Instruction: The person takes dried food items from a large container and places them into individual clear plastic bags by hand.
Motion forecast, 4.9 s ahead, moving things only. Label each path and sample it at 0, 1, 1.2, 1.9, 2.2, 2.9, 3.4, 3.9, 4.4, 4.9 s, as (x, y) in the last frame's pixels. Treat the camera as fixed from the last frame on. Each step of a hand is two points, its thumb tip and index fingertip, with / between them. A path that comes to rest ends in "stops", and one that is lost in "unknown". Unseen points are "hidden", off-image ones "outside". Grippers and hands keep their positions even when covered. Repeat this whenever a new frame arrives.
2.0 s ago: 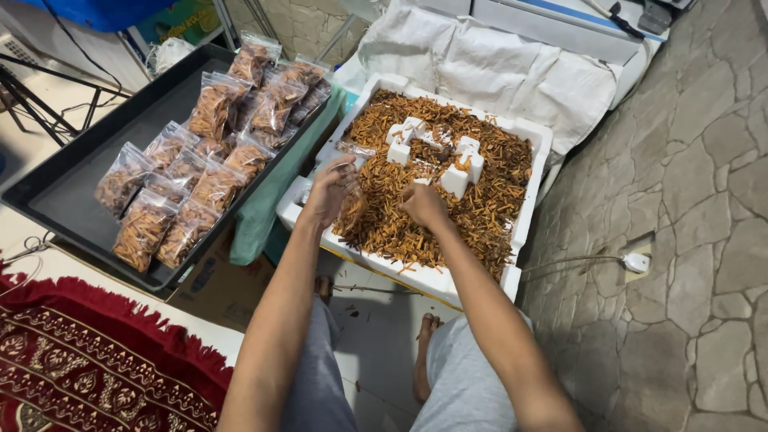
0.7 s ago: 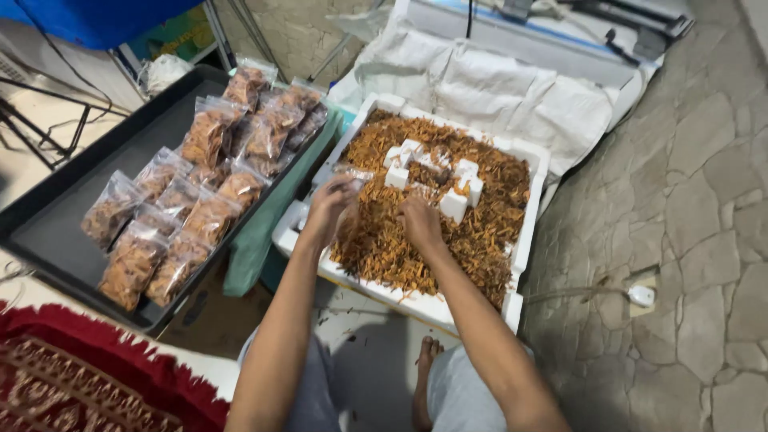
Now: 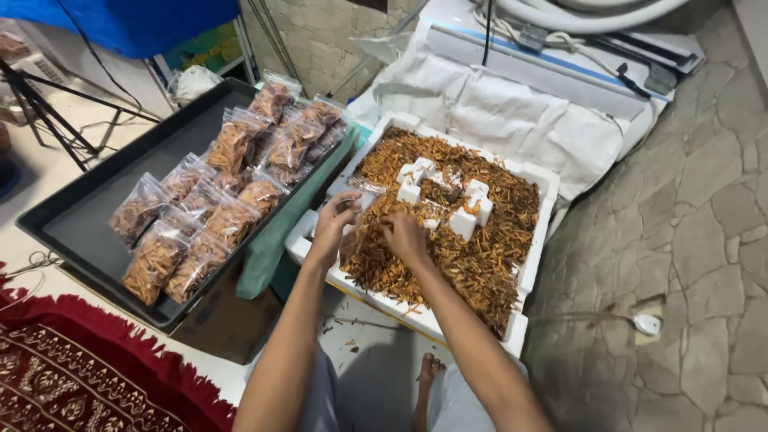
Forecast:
clear zip bag partly filled with dried food: (350, 228) (377, 218) (383, 218) (379, 221) (372, 214) (392, 217) (379, 217) (375, 208) (390, 215) (387, 212)
left hand: (357, 213)/(359, 195) (384, 226)/(387, 206) (390, 229)/(391, 208) (387, 220)/(392, 196) (376, 206)/(382, 185) (399, 232)/(400, 204) (384, 216)/(389, 190) (383, 218)/(385, 191) (400, 226)/(401, 201) (393, 224)/(394, 198)
right hand: (383, 230)/(382, 224) (402, 217)/(406, 216) (405, 211)/(406, 211) (403, 232)/(403, 227) (403, 240)/(403, 236) (414, 205)/(410, 208) (414, 244)/(414, 237) (412, 209)/(411, 208) (406, 211)/(402, 211) (421, 244)/(419, 240)

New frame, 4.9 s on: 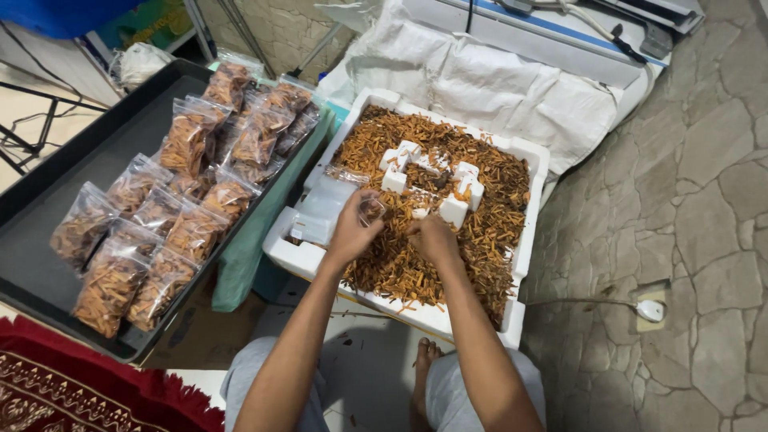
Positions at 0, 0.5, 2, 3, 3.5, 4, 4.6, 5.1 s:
clear zip bag partly filled with dried food: (371, 211) (370, 211) (360, 208) (359, 209) (355, 209) (356, 209) (363, 211) (386, 219)
left hand: (379, 224)/(378, 195) (378, 223)/(377, 193) (369, 222)/(366, 191) (367, 222)/(365, 192) (366, 221)/(363, 192) (364, 221)/(363, 192) (371, 223)/(370, 195) (391, 235)/(392, 208)
right hand: (409, 240)/(407, 235) (408, 221)/(408, 218) (397, 243)/(393, 238) (398, 248)/(397, 248) (388, 252)/(390, 249) (386, 248)/(390, 245) (393, 222)/(390, 221) (397, 213)/(397, 207)

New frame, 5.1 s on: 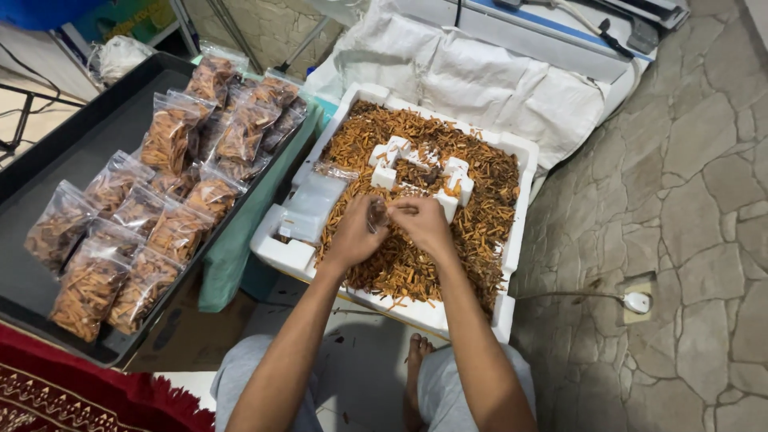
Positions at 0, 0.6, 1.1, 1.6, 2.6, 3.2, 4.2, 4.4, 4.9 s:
clear zip bag partly filled with dried food: (377, 216) (362, 207) (345, 202) (339, 197) (351, 197) (362, 202) stops
left hand: (382, 232)/(382, 205) (370, 219)/(368, 188) (356, 214)/(349, 183) (352, 211)/(345, 180) (361, 210)/(354, 179) (376, 212)/(370, 187) (366, 215)/(360, 180) (373, 214)/(368, 185) (367, 213)/(361, 180)
right hand: (387, 209)/(388, 204) (403, 210)/(398, 204) (383, 223)/(378, 211) (376, 222)/(370, 215) (380, 209)/(382, 202) (379, 200)/(374, 207) (387, 196)/(388, 192) (370, 198)/(369, 193) (396, 223)/(393, 214)

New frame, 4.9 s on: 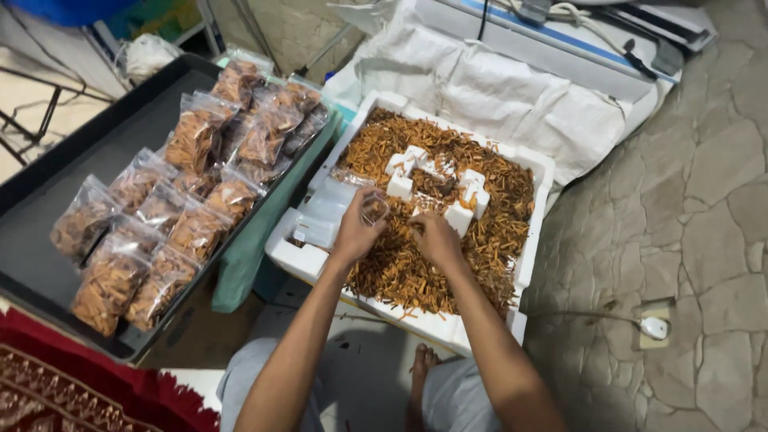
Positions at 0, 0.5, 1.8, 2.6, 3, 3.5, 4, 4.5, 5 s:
clear zip bag partly filled with dried food: (374, 210) (376, 209) (360, 226) (388, 200) (393, 204) (401, 213) (404, 218) stops
left hand: (383, 223)/(380, 189) (386, 223)/(384, 189) (369, 209)/(366, 186) (391, 214)/(376, 193) (379, 206)/(377, 197) (373, 199)/(384, 205) (387, 203)/(394, 203) (379, 200)/(389, 203) (374, 202)/(388, 204)
right hand: (411, 234)/(408, 224) (399, 233)/(397, 227) (401, 238)/(400, 233) (405, 208)/(416, 190) (418, 200)/(420, 205) (418, 220)/(410, 214) (415, 207)/(410, 216) (400, 223)/(404, 232) (406, 217)/(417, 226)

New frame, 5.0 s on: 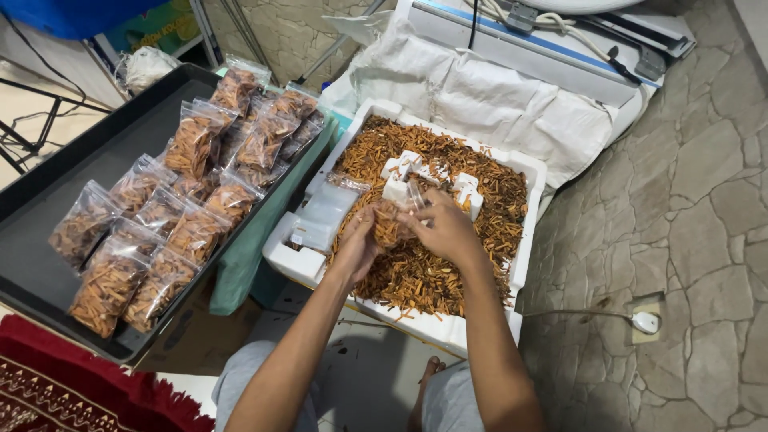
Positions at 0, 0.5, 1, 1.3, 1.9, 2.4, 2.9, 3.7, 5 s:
clear zip bag partly filled with dried food: (392, 221) (389, 222) (390, 218) (392, 247) (380, 256) (381, 264) (372, 247) (378, 235) (373, 232)
left hand: (369, 204)/(383, 207) (371, 210)/(378, 211) (367, 199)/(378, 205) (393, 260)/(407, 218) (385, 239)/(409, 218) (386, 281)/(419, 245) (383, 242)/(391, 217) (398, 258)/(374, 220) (387, 250)/(371, 218)
right hand: (399, 218)/(411, 227) (389, 230)/(394, 238) (412, 211)/(404, 209) (412, 235)/(394, 240) (397, 232)/(395, 229) (389, 246)/(402, 255) (397, 221)/(388, 220) (417, 238)/(417, 240) (394, 226)/(393, 222)

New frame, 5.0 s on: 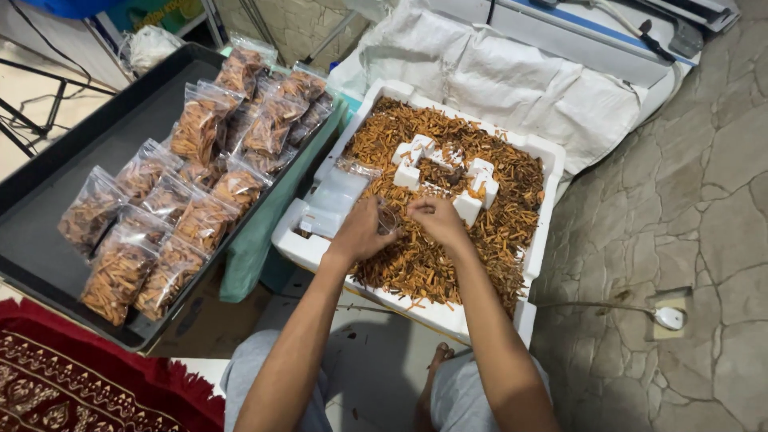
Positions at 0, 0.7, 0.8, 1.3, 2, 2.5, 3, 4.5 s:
clear zip bag partly filled with dried food: (386, 218) (385, 213) (381, 210) (373, 225) (389, 220) (392, 217) (393, 218) (372, 205)
left hand: (400, 237)/(383, 204) (402, 233)/(390, 211) (395, 225)/(388, 200) (357, 208)/(389, 175) (399, 239)/(390, 207) (404, 237)/(391, 203) (407, 236)/(393, 203) (387, 221)/(370, 184)
right hand: (408, 212)/(407, 208) (408, 215)/(411, 212) (413, 223)/(413, 224) (413, 234)/(415, 227) (404, 215)/(407, 211) (426, 236)/(434, 242) (433, 269)/(435, 271) (393, 240)/(388, 230)

